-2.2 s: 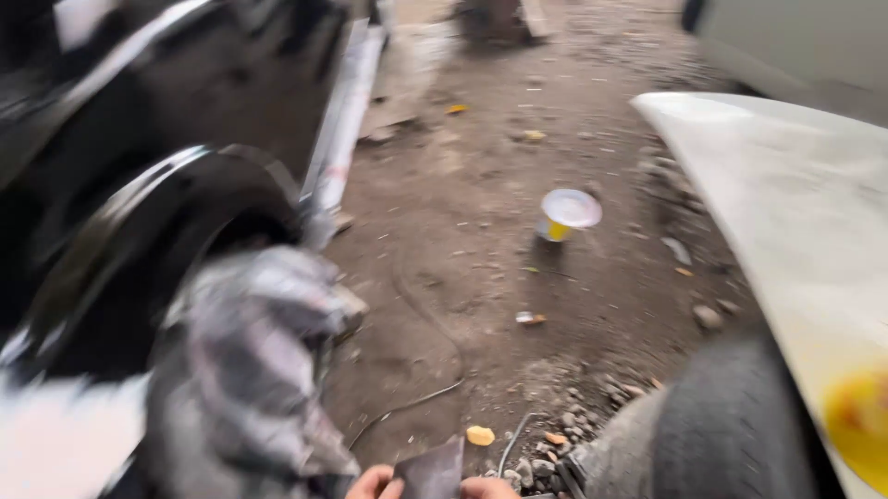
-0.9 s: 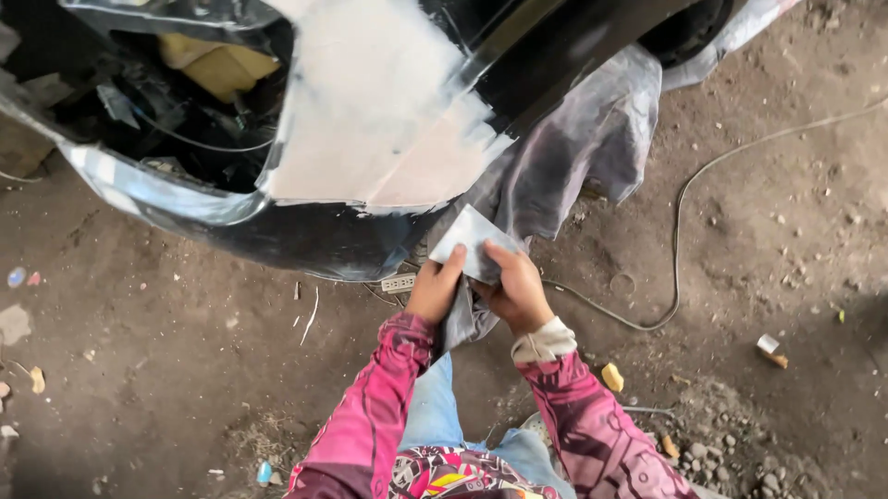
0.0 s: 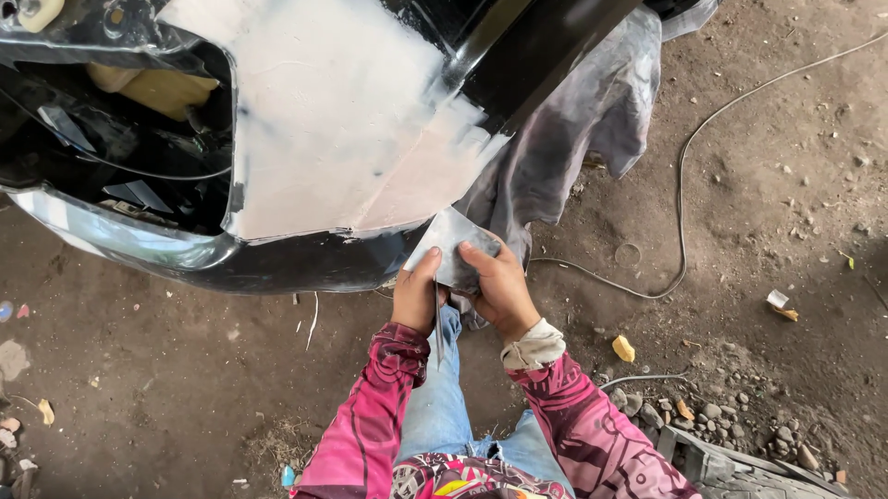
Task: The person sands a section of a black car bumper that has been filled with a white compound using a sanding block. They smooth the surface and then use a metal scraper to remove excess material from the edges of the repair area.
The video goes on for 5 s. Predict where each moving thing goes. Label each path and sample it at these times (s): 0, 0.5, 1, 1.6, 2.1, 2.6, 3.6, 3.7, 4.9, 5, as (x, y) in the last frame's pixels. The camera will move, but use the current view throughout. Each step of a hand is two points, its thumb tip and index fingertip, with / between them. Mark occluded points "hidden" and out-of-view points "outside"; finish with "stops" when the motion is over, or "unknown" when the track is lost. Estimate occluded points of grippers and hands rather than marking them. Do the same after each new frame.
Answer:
squarish metal scraper blade: (452, 249) (447, 251) (434, 259) (418, 264) (404, 270) (377, 279) (375, 420) (395, 395) (401, 294) (393, 298)
long metal scraper blade: (438, 330) (428, 327) (414, 314) (394, 342) (378, 350) (351, 359) outside (405, 490) (414, 327) (414, 329)
left hand: (434, 251)/(448, 254) (427, 250)/(443, 259) (414, 255)/(433, 260) (394, 264)/(410, 264) (380, 269)/(398, 270) (352, 278)/(368, 281) (353, 443)/(358, 432) (382, 409)/(391, 403) (393, 294)/(388, 302) (393, 297)/(389, 304)
right hand: (465, 243)/(462, 231) (463, 245)/(459, 231) (449, 254)/(448, 238) (433, 260)/(432, 243) (418, 266)/(416, 247) (391, 277)/(388, 256) (382, 415)/(392, 380) (421, 404)/(416, 384) (407, 299)/(411, 293) (401, 302)/(404, 297)

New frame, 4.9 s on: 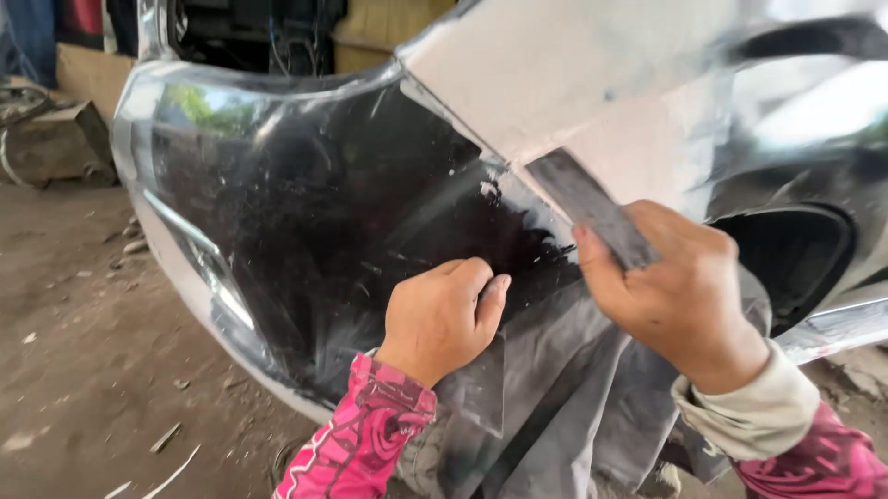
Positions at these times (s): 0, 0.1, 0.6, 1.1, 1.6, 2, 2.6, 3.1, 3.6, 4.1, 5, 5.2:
squarish metal scraper blade: (588, 208) (571, 206) (557, 199) (537, 208) (547, 198) (572, 209) (585, 218) (592, 230) (593, 236) (602, 242) (613, 256) (615, 259)
long metal scraper blade: (475, 385) (467, 392) (470, 392) (473, 392) (479, 395) (486, 386) (488, 385) stops
left hand: (505, 278)/(477, 297) (500, 285)/(474, 303) (501, 290)/(474, 306) (502, 295)/(477, 309) (509, 298)/(483, 314) (511, 294)/(483, 311) stops
right hand: (591, 226)/(606, 217) (574, 228)/(586, 222) (560, 225)/(564, 217) (546, 229)/(543, 209) (557, 225)/(558, 212) (577, 235)/(585, 226) (589, 244)/(597, 231) (596, 254)/(599, 236) (597, 261)/(602, 244) (602, 265)/(615, 257) (618, 278)/(613, 255) (620, 279)/(613, 253)

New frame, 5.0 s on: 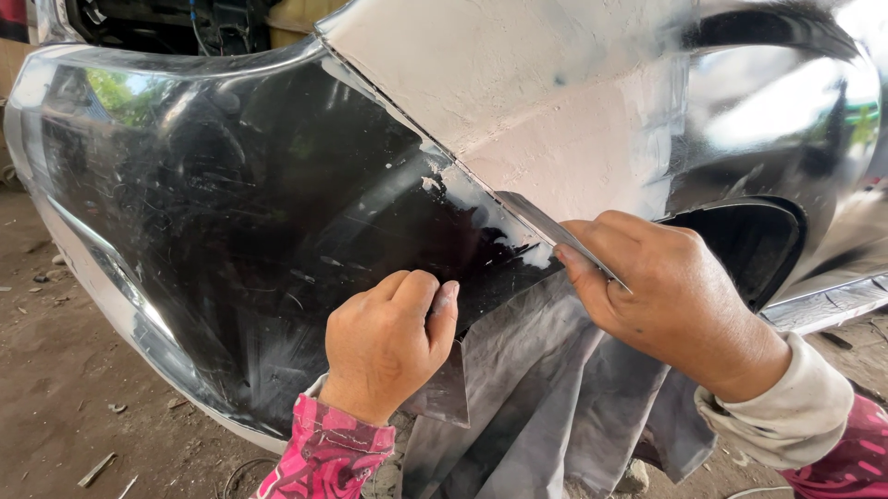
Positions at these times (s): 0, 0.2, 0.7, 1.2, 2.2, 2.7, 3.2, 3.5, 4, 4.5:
squarish metal scraper blade: (561, 238) (563, 242) (567, 248) (575, 256) (613, 284) (621, 293) (630, 302) (635, 303) (631, 291) (436, 193)
long metal scraper blade: (443, 388) (442, 388) (444, 389) (445, 391) (459, 390) (464, 392) (466, 395) (462, 399) (382, 482) (341, 490)
left hand: (450, 284)/(428, 303) (451, 285)/(429, 302) (451, 285)/(427, 305) (450, 287)/(427, 305) (458, 287)/(436, 308) (460, 289)/(440, 311) (460, 292)/(440, 312) (453, 294)/(434, 313) (404, 348)/(397, 354) (389, 368)/(365, 385)
right hand: (567, 261)/(561, 238) (570, 263)/(561, 235) (573, 268)/(563, 239) (580, 273)/(573, 247) (603, 289)/(591, 255) (612, 297)/(599, 260) (620, 303)/(604, 265) (622, 303)/(607, 268) (612, 311)/(629, 309) (439, 228)/(447, 215)

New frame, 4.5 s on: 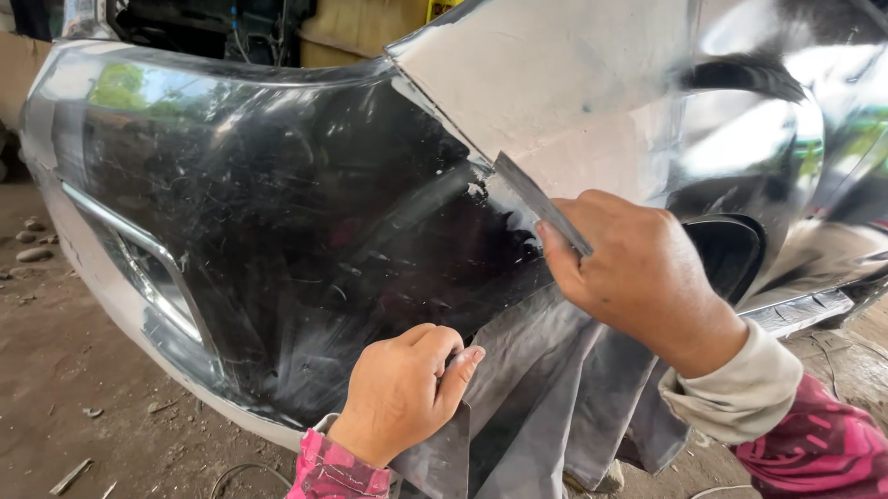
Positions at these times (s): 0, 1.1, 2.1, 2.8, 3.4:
squarish metal scraper blade: (542, 204) (532, 200) (685, 316) (558, 221) (672, 333)
long metal scraper blade: (440, 455) (436, 458) (464, 457) (441, 450) (442, 451)
left hand: (476, 351)/(451, 366) (467, 353)/(443, 368) (484, 351)/(475, 351) (461, 352)/(450, 358) (456, 372)/(448, 369)
right hand: (544, 231)/(548, 222) (539, 230)/(556, 228) (662, 333)/(682, 334) (553, 232)/(553, 219) (669, 347)/(666, 318)

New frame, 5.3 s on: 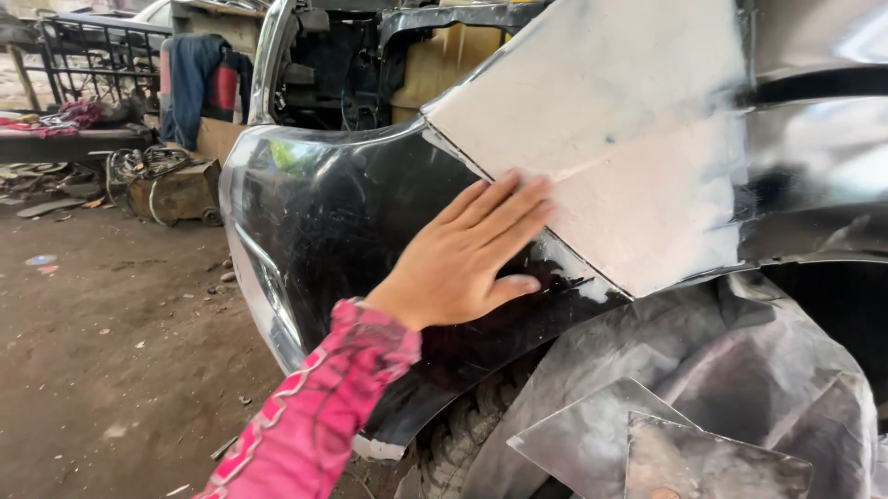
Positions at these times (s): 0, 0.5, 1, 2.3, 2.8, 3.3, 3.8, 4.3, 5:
squarish metal scraper blade: hidden hidden (770, 493) outside outside hidden hidden hidden hidden
long metal scraper blade: hidden hidden (633, 452) (798, 324) outside outside hidden hidden hidden
left hand: (532, 287)/(542, 202) (671, 324)/(662, 265) (478, 128)/(423, 44) (699, 76)/outside outside outside unknown

